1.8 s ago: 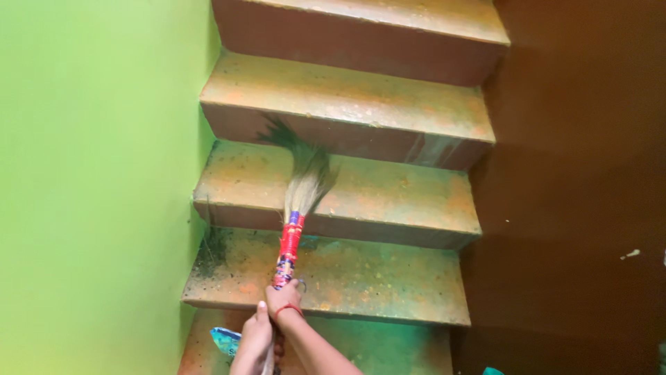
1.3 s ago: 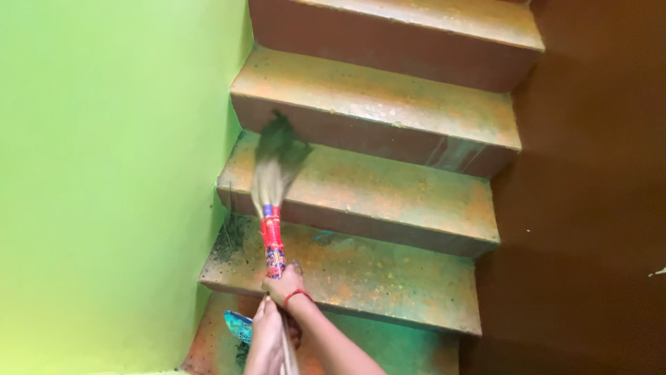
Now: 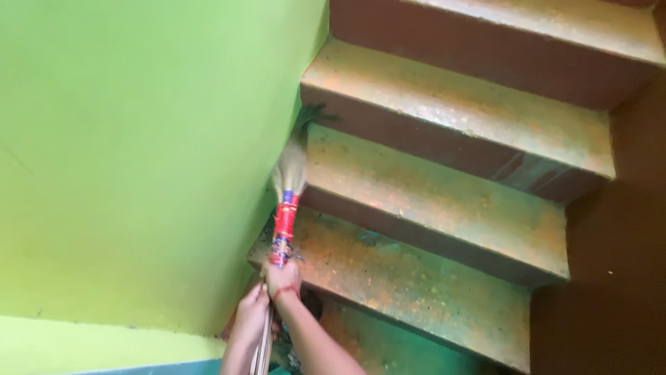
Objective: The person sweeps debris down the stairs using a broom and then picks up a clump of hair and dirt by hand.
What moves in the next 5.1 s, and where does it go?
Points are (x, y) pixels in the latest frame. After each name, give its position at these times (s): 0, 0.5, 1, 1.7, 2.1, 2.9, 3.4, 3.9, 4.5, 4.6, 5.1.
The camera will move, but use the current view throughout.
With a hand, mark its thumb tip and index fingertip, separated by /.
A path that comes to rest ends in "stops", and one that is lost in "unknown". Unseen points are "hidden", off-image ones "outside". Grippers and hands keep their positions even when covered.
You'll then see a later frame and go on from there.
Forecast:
grass broom with red wrapped handle: (284, 226) (287, 232) (308, 231) (282, 230) (286, 222) (335, 242) (298, 232) (374, 234) (440, 273) (461, 286) (447, 267)
left hand: (265, 294)/(271, 285) (251, 310)/(260, 300) (269, 306)/(275, 290) (270, 296)/(283, 294) (284, 299)/(290, 289) (291, 292)/(305, 289) (297, 288)/(304, 283) (365, 281)/(368, 280) (412, 314)/(419, 314) (424, 330)/(430, 323) (395, 330)/(403, 324)
right hand: (266, 266)/(274, 265) (259, 283)/(272, 278) (277, 285)/(305, 266) (272, 274)/(283, 253) (281, 275)/(296, 242) (303, 280)/(328, 265) (291, 276)/(301, 246) (357, 267)/(367, 251) (406, 294)/(428, 286) (421, 309)/(442, 299) (399, 309)/(433, 296)

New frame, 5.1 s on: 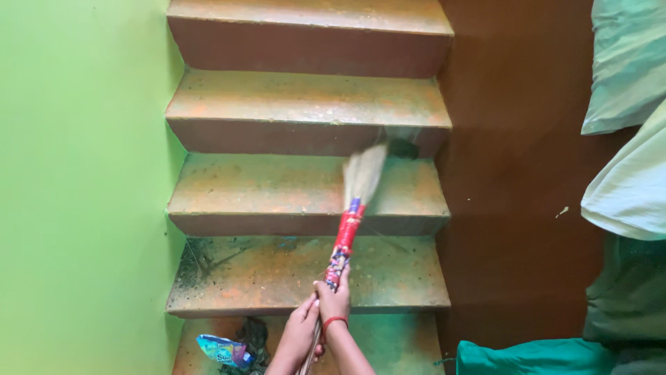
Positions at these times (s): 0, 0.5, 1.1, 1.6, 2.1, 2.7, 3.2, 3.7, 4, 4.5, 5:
grass broom with red wrapped handle: (347, 233) (349, 252) (405, 219) (401, 256) (298, 255) (361, 221) (376, 237) (308, 249) (313, 253) (379, 245) (332, 255)
left hand: (318, 305)/(325, 297) (330, 313)/(336, 304) (370, 283)/(372, 273) (372, 305)/(377, 306) (288, 322)/(286, 313) (334, 304)/(333, 291) (345, 281)/(344, 273) (277, 316)/(281, 311) (278, 346)/(264, 317) (348, 309)/(340, 305) (305, 324)/(299, 332)
right hand: (319, 286)/(346, 263) (332, 298)/(346, 280) (374, 264)/(388, 254) (373, 290)/(390, 281) (285, 315)/(313, 280) (336, 283)/(342, 274) (344, 266)/(347, 271) (270, 297)/(278, 295) (273, 313)/(276, 307) (346, 267)/(348, 271) (310, 266)/(321, 271)

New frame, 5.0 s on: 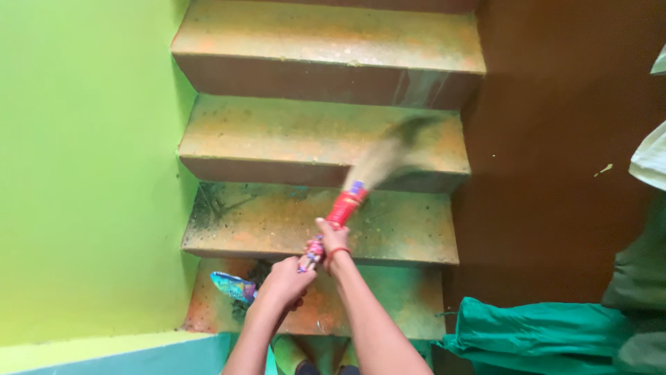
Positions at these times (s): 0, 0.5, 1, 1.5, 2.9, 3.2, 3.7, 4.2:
grass broom with red wrapped handle: (342, 210) (223, 215) (252, 190) (314, 196) (340, 180) (341, 183) (340, 142) (342, 144)
left hand: (309, 273)/(302, 280) (216, 293)/(217, 305) (264, 231)/(275, 242) (305, 248)/(311, 259) (331, 211)/(343, 222) (326, 209)/(337, 218) (309, 150)/(318, 158) (305, 142)/(313, 149)
right hand: (320, 219)/(331, 226) (200, 264)/(220, 232) (246, 218)/(250, 229) (301, 215)/(295, 226) (331, 198)/(337, 214) (328, 200)/(335, 214) (316, 141)/(314, 146) (309, 138)/(307, 141)

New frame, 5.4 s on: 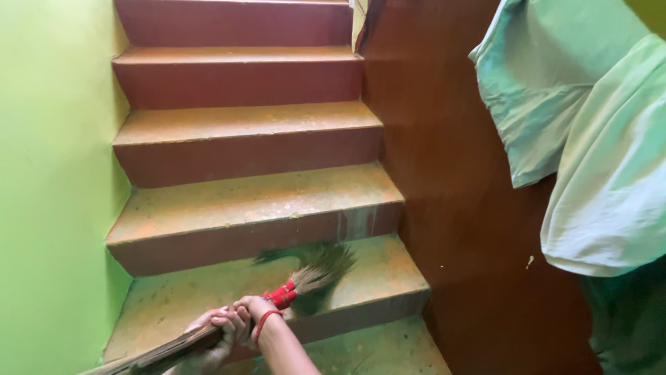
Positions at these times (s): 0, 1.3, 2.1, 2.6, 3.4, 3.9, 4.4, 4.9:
grass broom with red wrapped handle: (278, 299) (333, 361) (324, 346) outside outside outside outside outside
left hand: (234, 297)/(243, 300) (327, 354)/(331, 362) (339, 363)/(344, 370) outside outside outside outside outside
right hand: (236, 301)/(241, 305) outside outside outside outside outside outside outside

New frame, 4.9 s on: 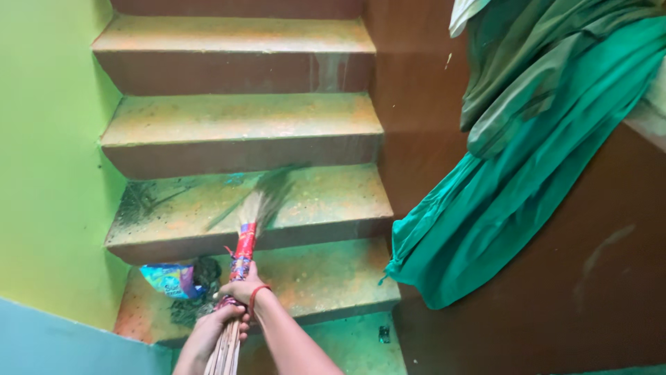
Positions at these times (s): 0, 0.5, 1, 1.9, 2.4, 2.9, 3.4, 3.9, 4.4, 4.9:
grass broom with red wrapped handle: (245, 250) (321, 226) (367, 251) (274, 233) (363, 254) (267, 274) (342, 236) (304, 256) (227, 274) (358, 246)
left hand: (238, 306)/(243, 310) (310, 244)/(312, 249) (357, 273)/(366, 278) (244, 270)/(281, 272) (257, 278)/(284, 280) (255, 290)/(270, 297) (289, 254)/(314, 264) (200, 295)/(227, 294) (255, 277)/(259, 285) (283, 272)/(292, 279)
right hand: (222, 293)/(246, 261) (327, 275)/(326, 247) (355, 284)/(365, 266) (292, 292)/(290, 252) (354, 296)/(364, 273) (272, 331)/(274, 287) (351, 291)/(353, 262) (287, 302)/(301, 278) (250, 332)/(241, 292) (363, 290)/(364, 283)

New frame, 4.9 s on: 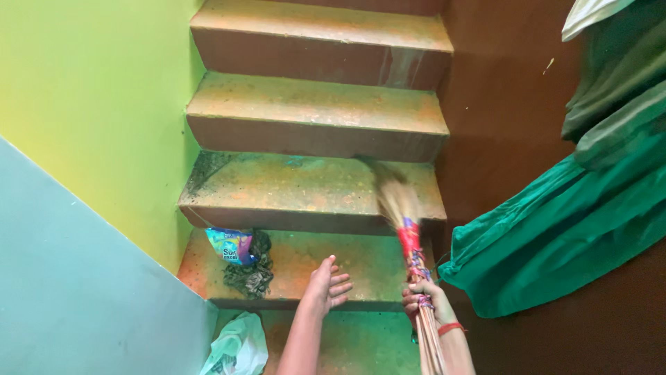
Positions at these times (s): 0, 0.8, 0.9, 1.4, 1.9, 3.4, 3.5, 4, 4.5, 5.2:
grass broom with red wrapped handle: (410, 243) (318, 252) (323, 247) (412, 226) (391, 238) (427, 143) (450, 142) (429, 141) (393, 134) (480, 101)
left hand: (332, 258)/(336, 267) (321, 268)/(324, 283) (334, 260)/(346, 276) (410, 252)/(418, 263) (362, 254)/(371, 259) (404, 181)/(413, 193) (414, 176)/(422, 191) (437, 195)/(430, 206) (354, 193)/(347, 213) (321, 153)/(305, 159)
right hand: (412, 287)/(412, 280) (338, 309)/(335, 268) (348, 309)/(344, 265) (415, 288)/(416, 257) (423, 308)/(413, 285) (448, 182)/(444, 165) (452, 180)/(450, 172) (430, 181)/(427, 172) (422, 191)/(418, 162) (480, 158)/(483, 144)

